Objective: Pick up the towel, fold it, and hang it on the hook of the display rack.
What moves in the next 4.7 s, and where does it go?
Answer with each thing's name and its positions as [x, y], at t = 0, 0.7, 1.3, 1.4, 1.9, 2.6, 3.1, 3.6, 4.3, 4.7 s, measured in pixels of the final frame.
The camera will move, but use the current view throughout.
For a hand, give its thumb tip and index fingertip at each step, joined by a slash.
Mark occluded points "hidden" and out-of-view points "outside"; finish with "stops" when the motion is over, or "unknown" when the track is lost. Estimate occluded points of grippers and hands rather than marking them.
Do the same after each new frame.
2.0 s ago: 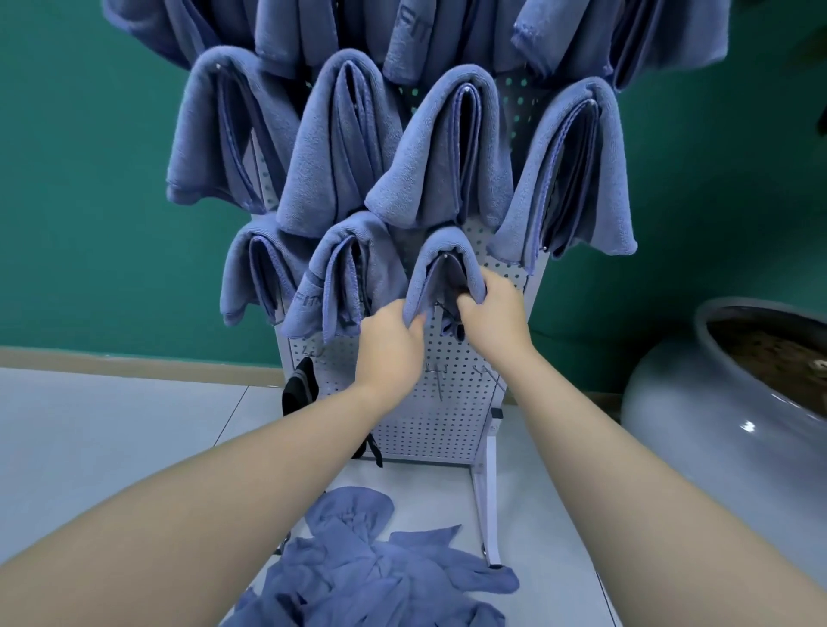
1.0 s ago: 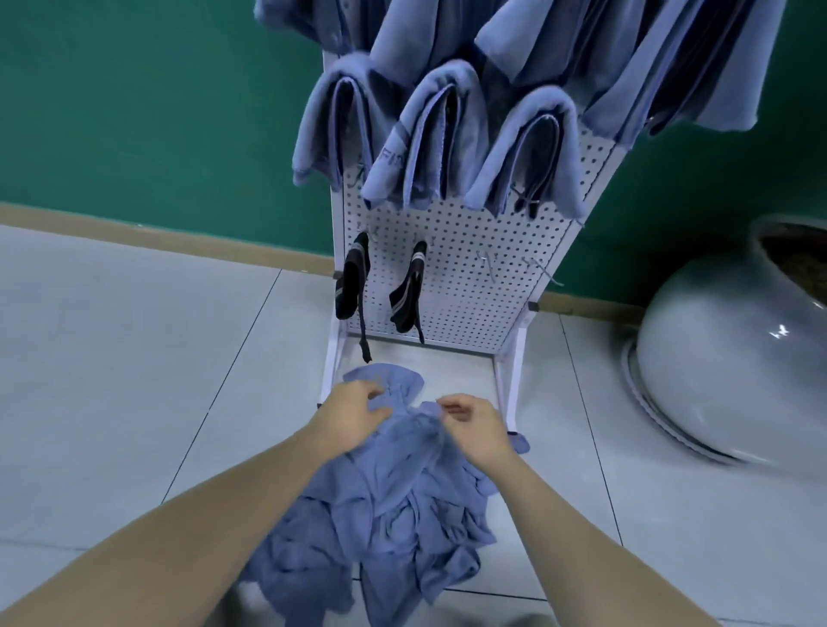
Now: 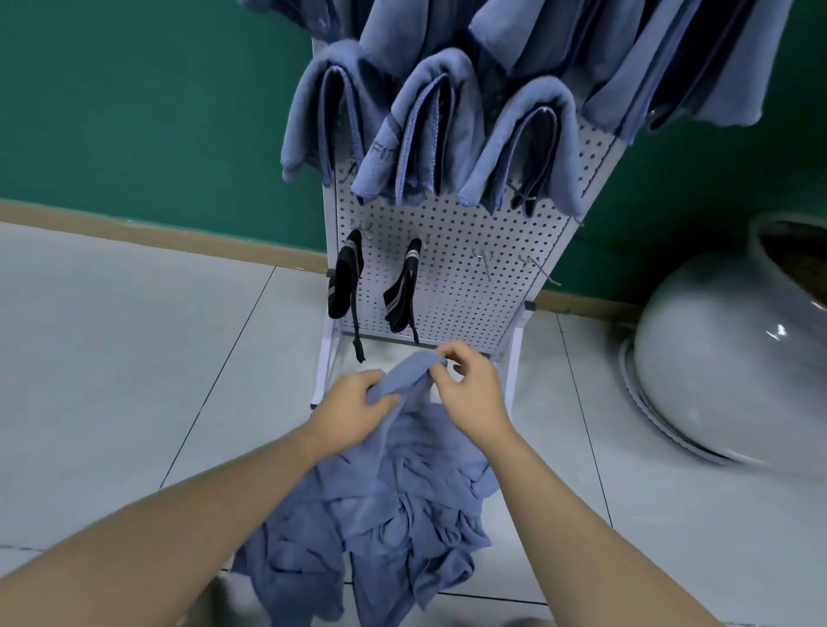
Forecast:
blue towel: [394, 414] [457, 276] [414, 331] [416, 334] [453, 335] [406, 354] [413, 352] [422, 368] [435, 304] [421, 319]
left hand: [392, 396]/[383, 403] [327, 232]/[335, 225] [353, 223]/[349, 206] [364, 232]/[332, 213] [394, 232]/[415, 322] [396, 234]/[423, 243] [415, 264]/[432, 247] [365, 243]/[387, 240] [299, 173]/[313, 199] [286, 174]/[309, 185]
right hand: [438, 367]/[431, 367] [507, 236]/[532, 231] [470, 284]/[435, 261] [473, 272]/[434, 248] [499, 240]/[465, 217] [454, 266]/[414, 248] [429, 296]/[448, 318] [506, 229]/[494, 243] [580, 216]/[567, 224] [582, 226]/[574, 235]

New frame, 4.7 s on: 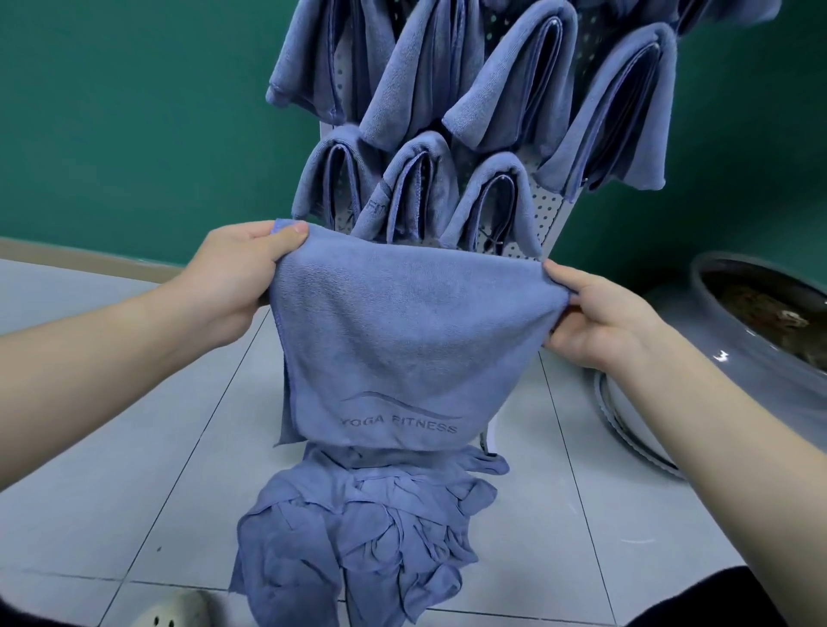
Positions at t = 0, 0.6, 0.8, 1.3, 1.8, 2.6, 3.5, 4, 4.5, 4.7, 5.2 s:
blue towel: [407, 339] [412, 326] [405, 328] [404, 296] [407, 320] [385, 366] [397, 372] [387, 369] [388, 376] [392, 378] [429, 348]
left hand: [303, 228]/[319, 236] [293, 223]/[317, 225] [291, 221]/[312, 229] [272, 191]/[287, 225] [282, 209]/[260, 200] [366, 278]/[359, 287] [408, 299]/[423, 295] [398, 288]/[427, 268] [414, 291]/[424, 244] [412, 332]/[394, 319] [371, 263]/[383, 259]
right hand: [533, 266]/[527, 273] [530, 265]/[519, 270] [543, 255]/[542, 256] [555, 237]/[541, 233] [549, 249]/[545, 241] [435, 313]/[432, 329] [428, 295]/[405, 309] [433, 270]/[405, 286] [415, 282]/[402, 289] [423, 274]/[413, 292] [510, 233]/[501, 265]

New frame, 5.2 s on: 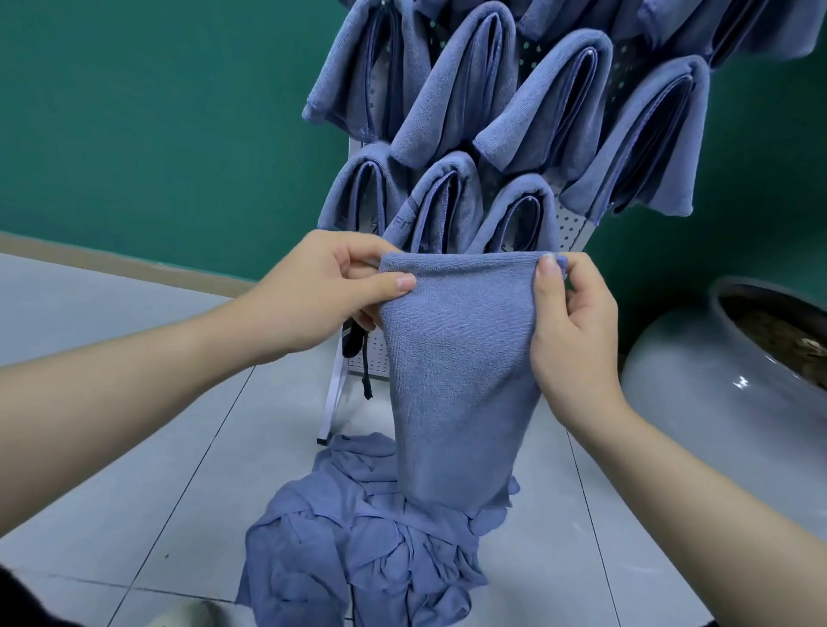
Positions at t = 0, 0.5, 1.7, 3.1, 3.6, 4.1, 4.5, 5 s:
blue towel: [460, 368] [459, 364] [421, 351] [447, 318] [471, 327] [505, 322] [502, 316] [435, 353]
left hand: [405, 282]/[416, 278] [411, 256]/[421, 267] [426, 300]/[423, 290] [473, 325]/[467, 320] [481, 390]/[479, 359] [455, 440]/[457, 420] [474, 375]/[480, 333] [450, 361]/[439, 340]
right hand: [544, 258]/[534, 289] [513, 265]/[492, 277] [461, 272]/[448, 317] [497, 225]/[455, 227] [505, 213]/[474, 217] [562, 218]/[533, 218] [550, 243]/[517, 245] [487, 314]/[480, 324]

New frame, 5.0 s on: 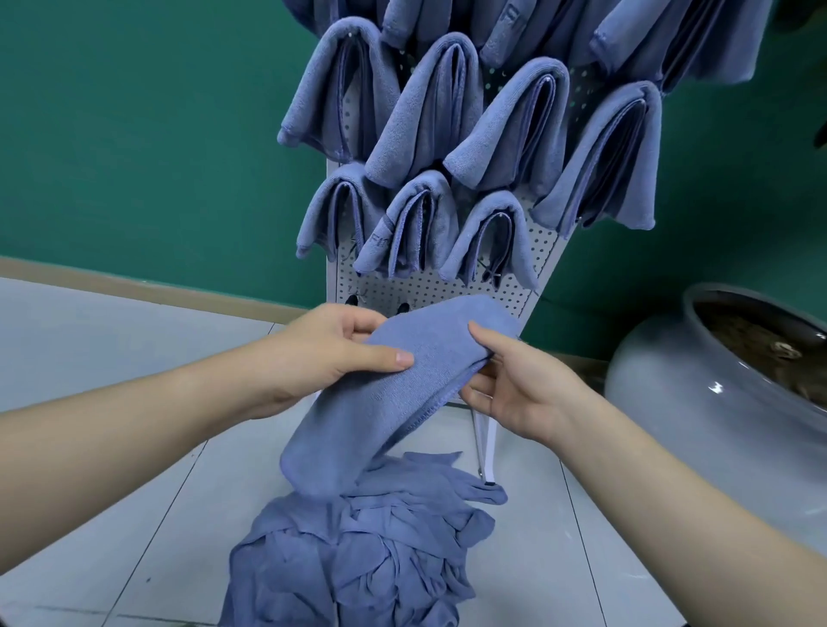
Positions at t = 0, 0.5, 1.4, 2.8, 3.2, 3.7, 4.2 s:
blue towel: [407, 368] [389, 345] [520, 301] [559, 237] [558, 232] [554, 239] [553, 253]
left hand: [418, 376]/[410, 355] [388, 300]/[408, 292] [513, 307]/[531, 269] [535, 239]/[561, 237] [516, 253]/[535, 244] [513, 267]/[528, 263] [542, 280]/[524, 257]
right hand: [459, 328]/[453, 338] [419, 361]/[452, 253] [532, 283]/[537, 289] [583, 255]/[571, 230] [578, 267]/[570, 250] [564, 279]/[564, 280] [543, 304]/[561, 307]

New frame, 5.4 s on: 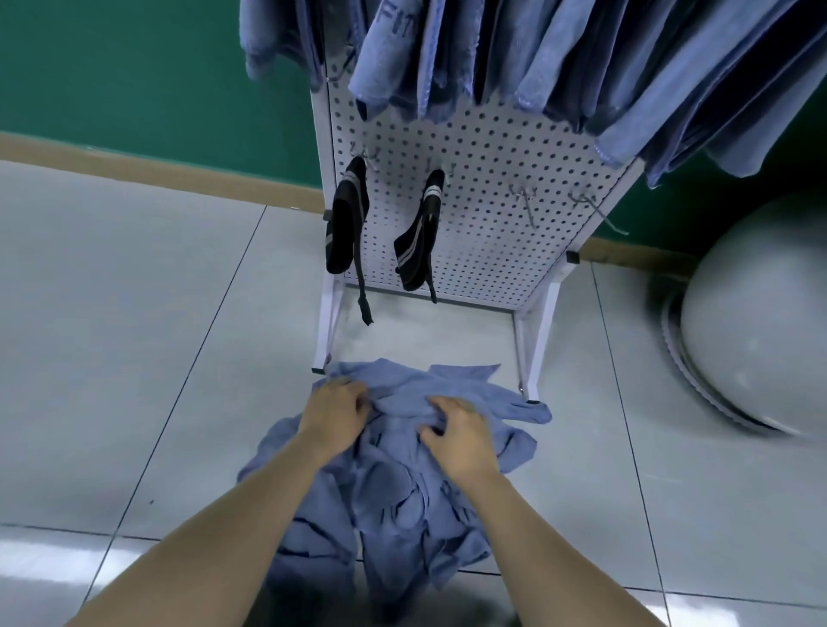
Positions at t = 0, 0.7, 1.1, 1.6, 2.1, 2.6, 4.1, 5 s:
blue towel: [394, 407] [448, 298] [611, 411] [489, 586] [448, 520] [651, 483] [417, 374] [461, 386]
left hand: [360, 397]/[358, 405] [471, 271]/[395, 247] [369, 173]/[341, 162] [314, 215]/[301, 211] [388, 307]/[351, 303] [500, 338]/[426, 377] [231, 98]/[310, 128] [258, 236]/[311, 247]
right hand: [426, 424]/[430, 400] [540, 231]/[551, 268] [562, 281]/[684, 304] [527, 432]/[455, 371] [503, 338]/[444, 312] [578, 231]/[506, 236] [649, 208]/[608, 242] [800, 85]/[696, 115]

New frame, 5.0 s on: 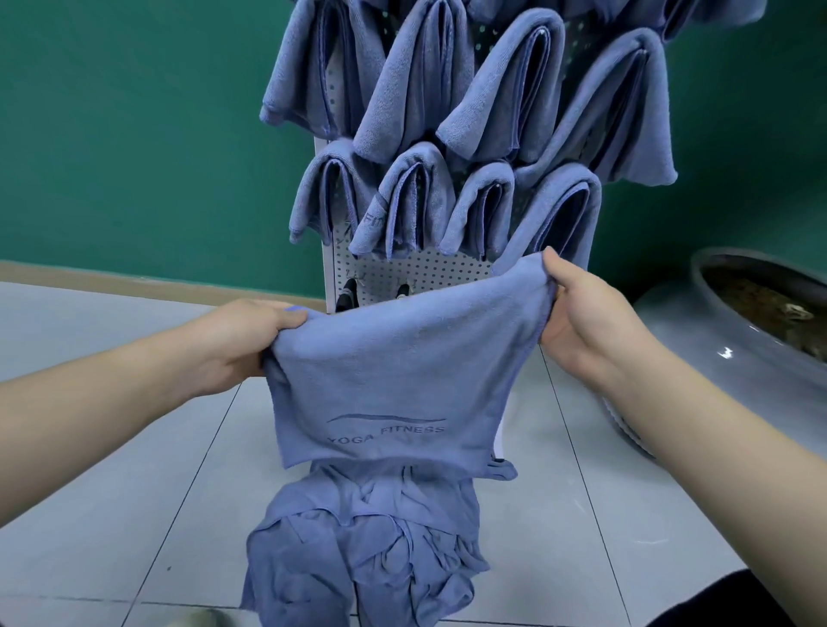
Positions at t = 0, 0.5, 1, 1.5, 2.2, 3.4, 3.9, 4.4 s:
blue towel: [401, 375] [420, 361] [390, 347] [388, 354] [392, 323] [405, 314] [400, 379] [377, 392]
left hand: [303, 326]/[330, 331] [321, 291]/[328, 306] [293, 234]/[315, 247] [257, 240]/[276, 242] [270, 223]/[285, 229] [275, 233]/[278, 228] [290, 313]/[274, 319] [365, 314]/[339, 321]
right hand: [540, 252]/[512, 261] [538, 276]/[516, 278] [517, 315]/[511, 318] [500, 291]/[484, 313] [538, 261]/[531, 262] [562, 229]/[537, 243] [507, 313]/[516, 307] [427, 320]/[427, 328]

